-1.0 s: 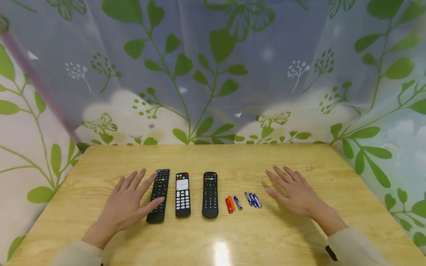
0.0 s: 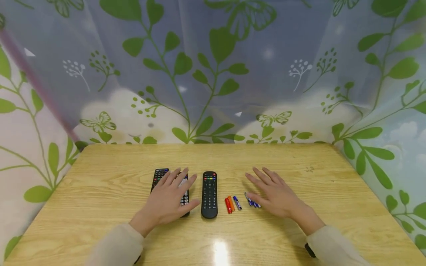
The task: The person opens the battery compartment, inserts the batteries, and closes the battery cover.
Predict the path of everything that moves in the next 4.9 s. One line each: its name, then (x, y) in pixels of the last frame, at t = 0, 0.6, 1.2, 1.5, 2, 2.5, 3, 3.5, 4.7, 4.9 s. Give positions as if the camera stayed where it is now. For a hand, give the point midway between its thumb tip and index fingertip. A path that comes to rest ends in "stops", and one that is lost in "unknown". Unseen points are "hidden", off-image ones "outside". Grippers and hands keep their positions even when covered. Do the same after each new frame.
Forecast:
black rounded remote control: (210, 194) (210, 194) (210, 194) (213, 195) (210, 195) (213, 191) (210, 183) stops
left hand: (199, 185) (215, 184) (218, 180) (215, 182) (215, 188) (217, 178) (213, 167) (212, 166) (209, 169) (211, 171)

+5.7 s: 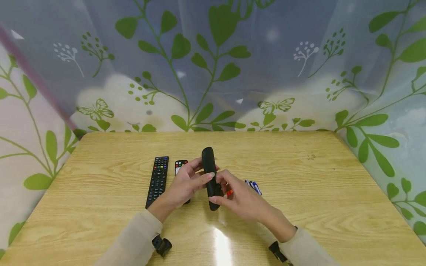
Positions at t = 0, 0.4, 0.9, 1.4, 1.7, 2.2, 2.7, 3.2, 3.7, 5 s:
black battery cover: hidden hidden hidden (221, 184) (224, 183) (250, 166) (285, 158) (302, 161) (301, 165) hidden
right hand: (213, 187) (212, 182) (214, 182) (218, 181) (221, 180) (245, 164) (277, 153) (293, 158) (292, 164) (272, 167)

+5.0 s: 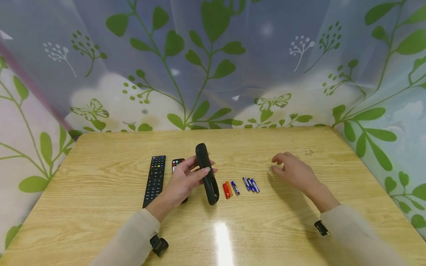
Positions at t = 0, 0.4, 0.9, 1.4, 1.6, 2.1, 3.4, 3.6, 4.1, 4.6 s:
blue and silver battery: (256, 185) (256, 185) (255, 184) (256, 181) (253, 178) (225, 183) hidden hidden (213, 179) (212, 181)
right hand: (269, 164) (249, 174) (250, 180) (251, 179) (249, 175) (224, 177) (213, 187) stops

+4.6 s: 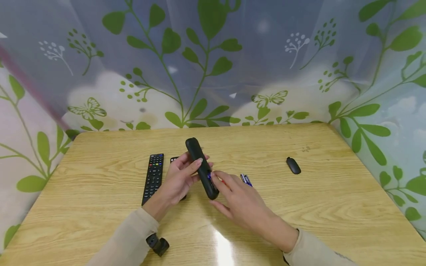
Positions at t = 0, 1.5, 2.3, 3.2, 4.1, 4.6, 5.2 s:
blue and silver battery: (210, 177) (209, 181) (211, 182) (211, 182) (210, 186) stops
blue and silver battery: (248, 180) (248, 178) (244, 174) (216, 182) (214, 188) stops
right hand: (211, 185) (246, 177) (242, 175) (215, 185) (215, 191) (215, 188) (216, 183)

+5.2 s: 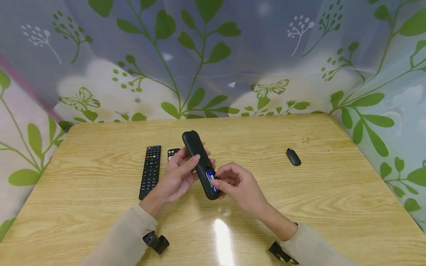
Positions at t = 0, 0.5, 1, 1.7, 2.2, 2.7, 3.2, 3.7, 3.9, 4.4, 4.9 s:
black battery cover: (294, 157) (294, 157) (294, 157) (294, 157) (292, 156) (292, 155) (291, 155) (266, 155) (251, 158) (217, 167) (217, 169)
right hand: (214, 177) (215, 178) (230, 167) (281, 146) (285, 151) (286, 152) (284, 151) (260, 148) (247, 151) (216, 165) (215, 167)

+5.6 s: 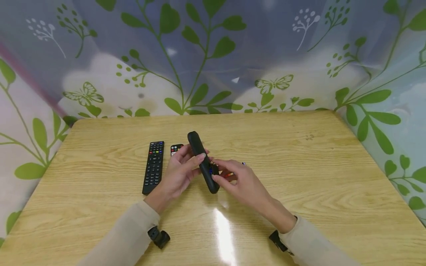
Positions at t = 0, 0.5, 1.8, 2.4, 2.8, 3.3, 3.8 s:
left hand: (202, 149) (202, 148) (204, 148) (203, 145) (194, 142) (195, 143) (199, 148)

